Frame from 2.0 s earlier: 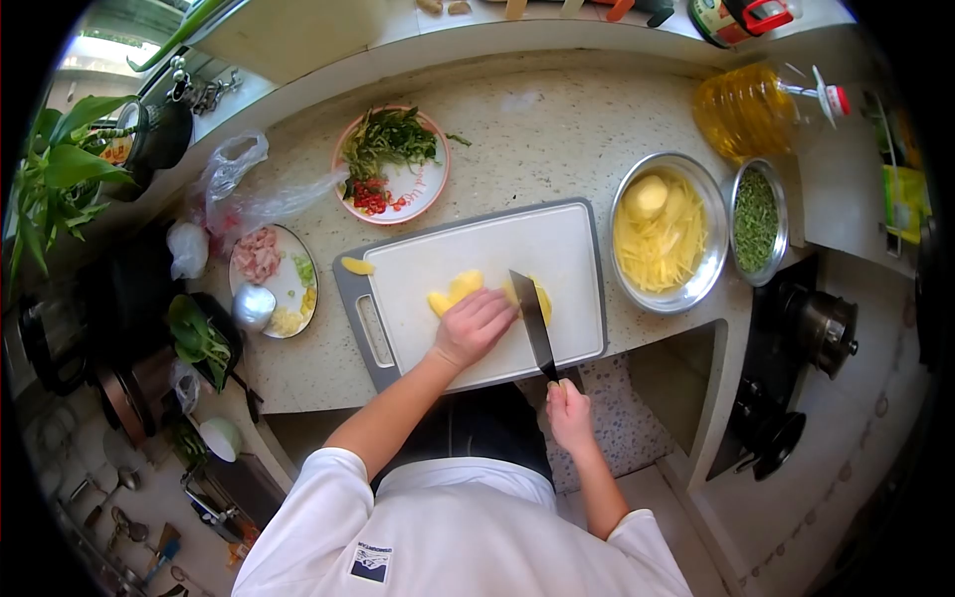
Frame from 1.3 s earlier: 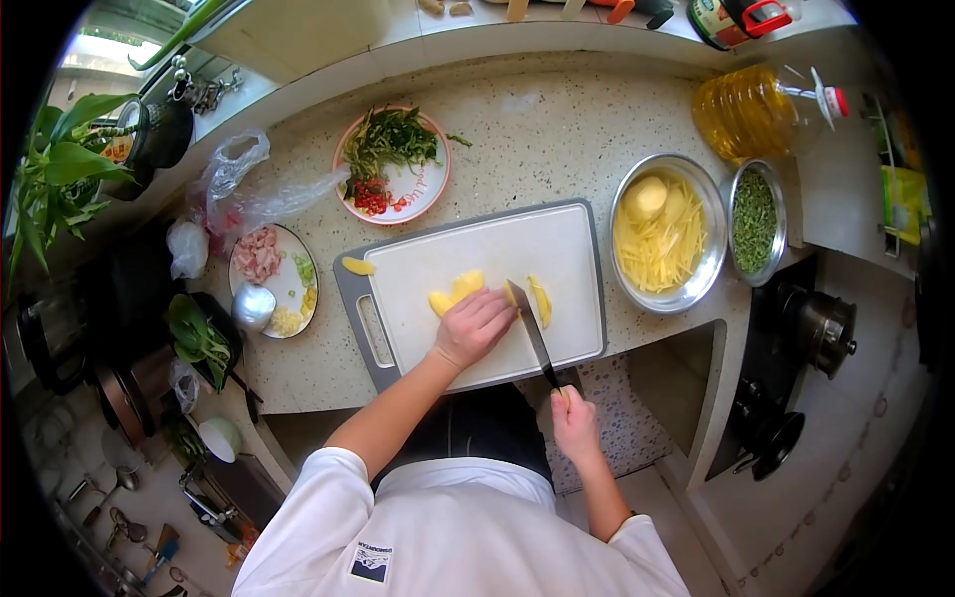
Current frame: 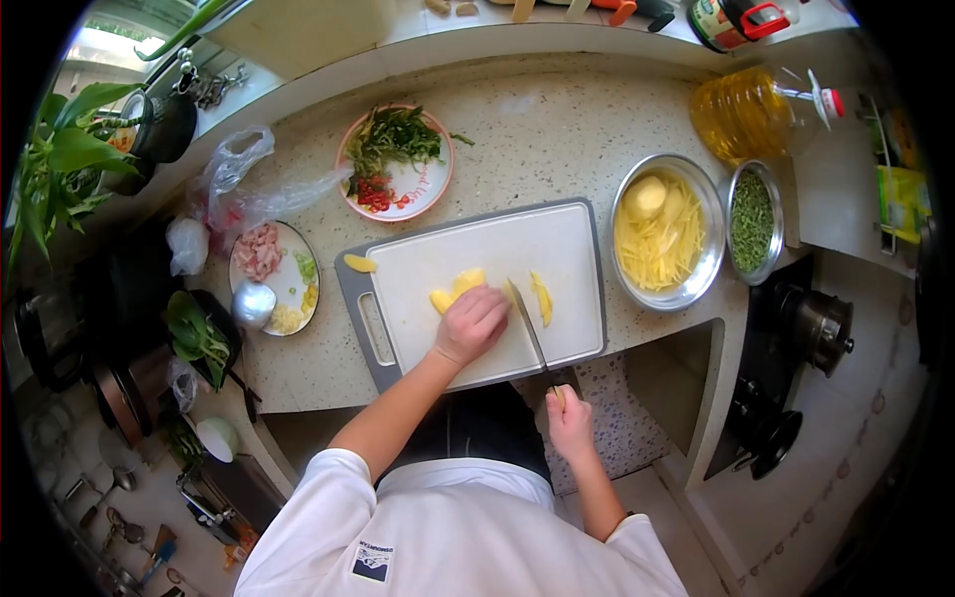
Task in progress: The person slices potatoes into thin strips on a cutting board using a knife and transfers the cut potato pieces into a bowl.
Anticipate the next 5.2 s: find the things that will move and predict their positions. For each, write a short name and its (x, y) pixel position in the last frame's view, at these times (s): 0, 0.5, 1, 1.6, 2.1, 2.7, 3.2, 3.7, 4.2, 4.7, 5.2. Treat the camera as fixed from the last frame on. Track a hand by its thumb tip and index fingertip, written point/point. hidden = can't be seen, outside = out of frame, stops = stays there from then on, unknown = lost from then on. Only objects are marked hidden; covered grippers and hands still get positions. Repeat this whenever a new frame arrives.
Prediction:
kitchen cleaver: (534, 336) (542, 333) (534, 336) (536, 337) (533, 333) (546, 331) (543, 330) (561, 333) (603, 335) (667, 319) (722, 294)
bunch of thin potato strips: (542, 297) (542, 297) (542, 297) (542, 297) (542, 297) (542, 297) (540, 298) (565, 315) (604, 313) (665, 265) (692, 259)
right hand: (549, 392)/(556, 402) (555, 390)/(560, 402) (549, 391)/(557, 399) (549, 393)/(559, 400) (549, 386)/(558, 395) (558, 389)/(565, 401) (550, 385)/(561, 391) (560, 400)/(582, 395) (595, 406)/(621, 408) (658, 375)/(679, 377) (725, 348)/(721, 359)

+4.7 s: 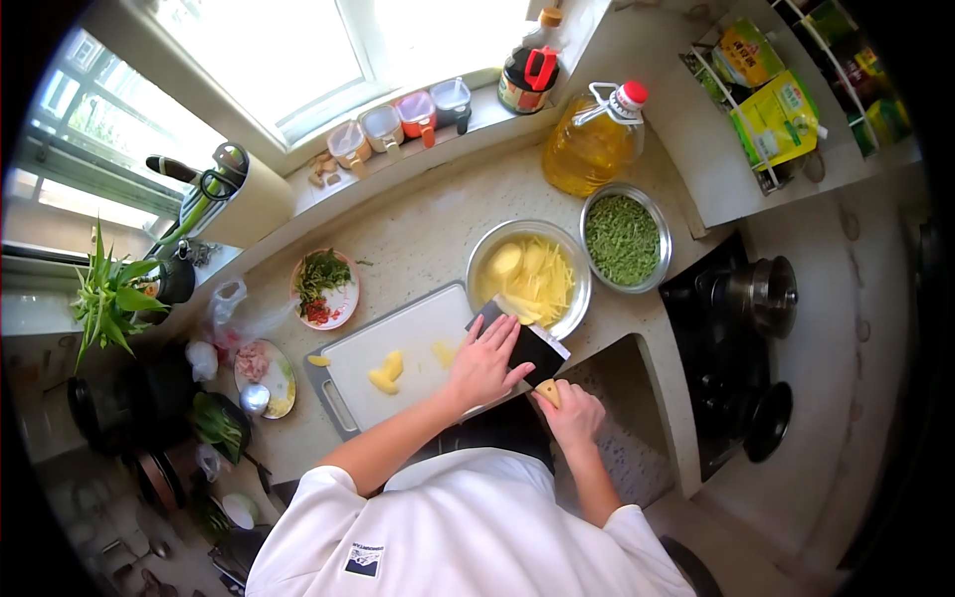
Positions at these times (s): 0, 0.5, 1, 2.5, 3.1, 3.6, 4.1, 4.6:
kitchen cleaver: (530, 351) (581, 315) (562, 310) (590, 303) (576, 305) (591, 294) stops
bunch of thin potato strips: (518, 310) (539, 298) hidden hidden hidden hidden hidden hidden
small clump of potato strips: (442, 354) (442, 354) (446, 352) (421, 320) (426, 320) (442, 277) stops
left hand: (530, 366)/(515, 324) (438, 279)/(420, 265) (454, 362)/(436, 353) (434, 326)/(420, 333) (438, 327)/(426, 328) (489, 308)/(480, 305) (510, 321)/(499, 310) (511, 298)/(508, 300)
right hand: (536, 396)/(557, 393) (597, 359)/(603, 369) (586, 354)/(586, 371) (609, 348)/(610, 366) (600, 347)/(603, 363) (610, 339)/(611, 355) stops

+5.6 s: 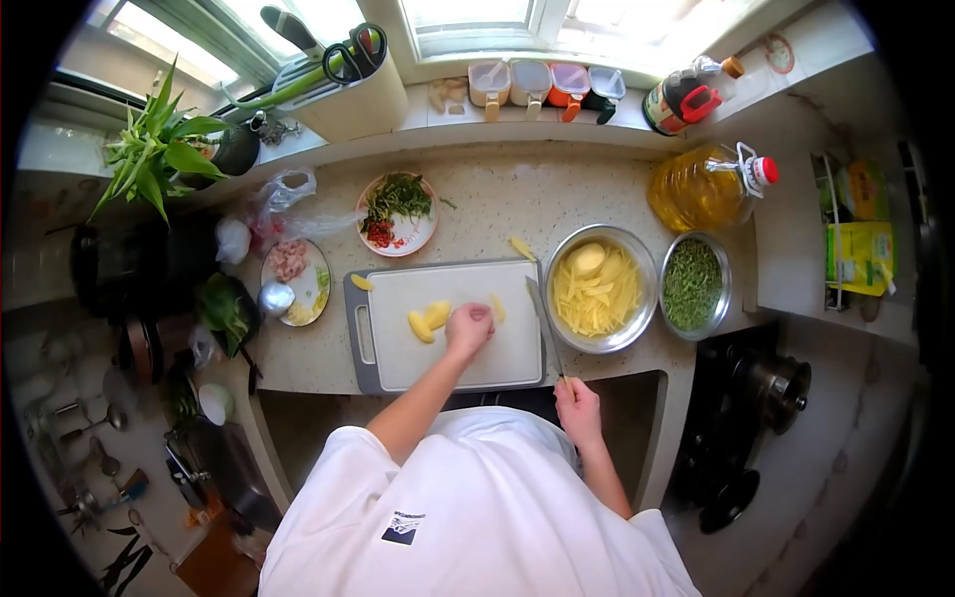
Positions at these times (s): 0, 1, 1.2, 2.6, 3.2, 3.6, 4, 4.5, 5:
kitchen cleaver: (546, 331) (511, 334) (511, 334) (610, 325) (646, 329) (639, 322) (647, 321) (616, 303) (548, 307)
small clump of potato strips: (522, 248) (522, 248) (522, 248) (522, 248) (524, 249) (526, 250) (567, 254) hidden hidden
left hand: (489, 313)/(490, 312) (501, 281)/(483, 288) (503, 283)/(484, 289) (495, 310)/(489, 303) (545, 252)/(545, 242) (516, 248)/(519, 244) (555, 263)/(553, 256) (441, 289)/(433, 278) (419, 328)/(409, 307)
right hand: (559, 382)/(558, 396) (517, 371)/(524, 377) (517, 370)/(525, 377) (610, 374)/(590, 390) (637, 376)/(619, 388) (632, 370)/(615, 382) (638, 367)/(620, 379) (614, 355)/(598, 370) (559, 359)/(552, 377)

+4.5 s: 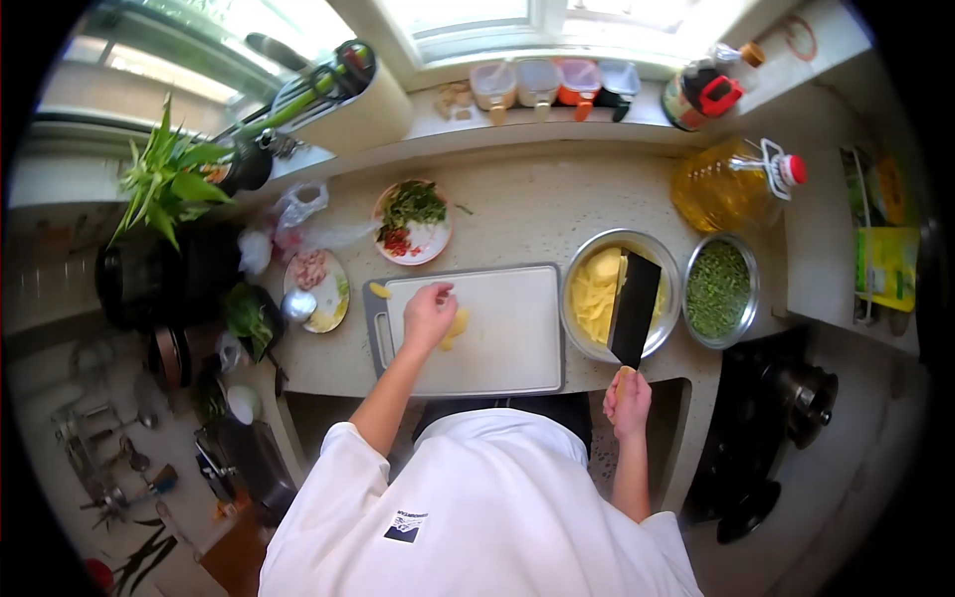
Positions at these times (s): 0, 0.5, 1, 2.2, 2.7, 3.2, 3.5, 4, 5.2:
kitchen cleaver: (634, 313) (563, 317) (559, 335) (492, 365) (480, 362) (481, 362) (480, 362) (494, 355) (493, 353)
oblong peeled potato piece: (445, 340) (425, 325) stops
left hand: (457, 297)/(449, 287) (437, 335)/(427, 314) (456, 336)/(456, 311) (449, 353)/(464, 337) stops
right hand: (630, 368)/(614, 382) (573, 372)/(565, 389) (564, 387)/(556, 403) (505, 414)/(510, 415) (484, 411)/(493, 417) (484, 413)/(496, 415) (480, 412)/(495, 417) (491, 401)/(499, 406) (491, 394)/(501, 402)

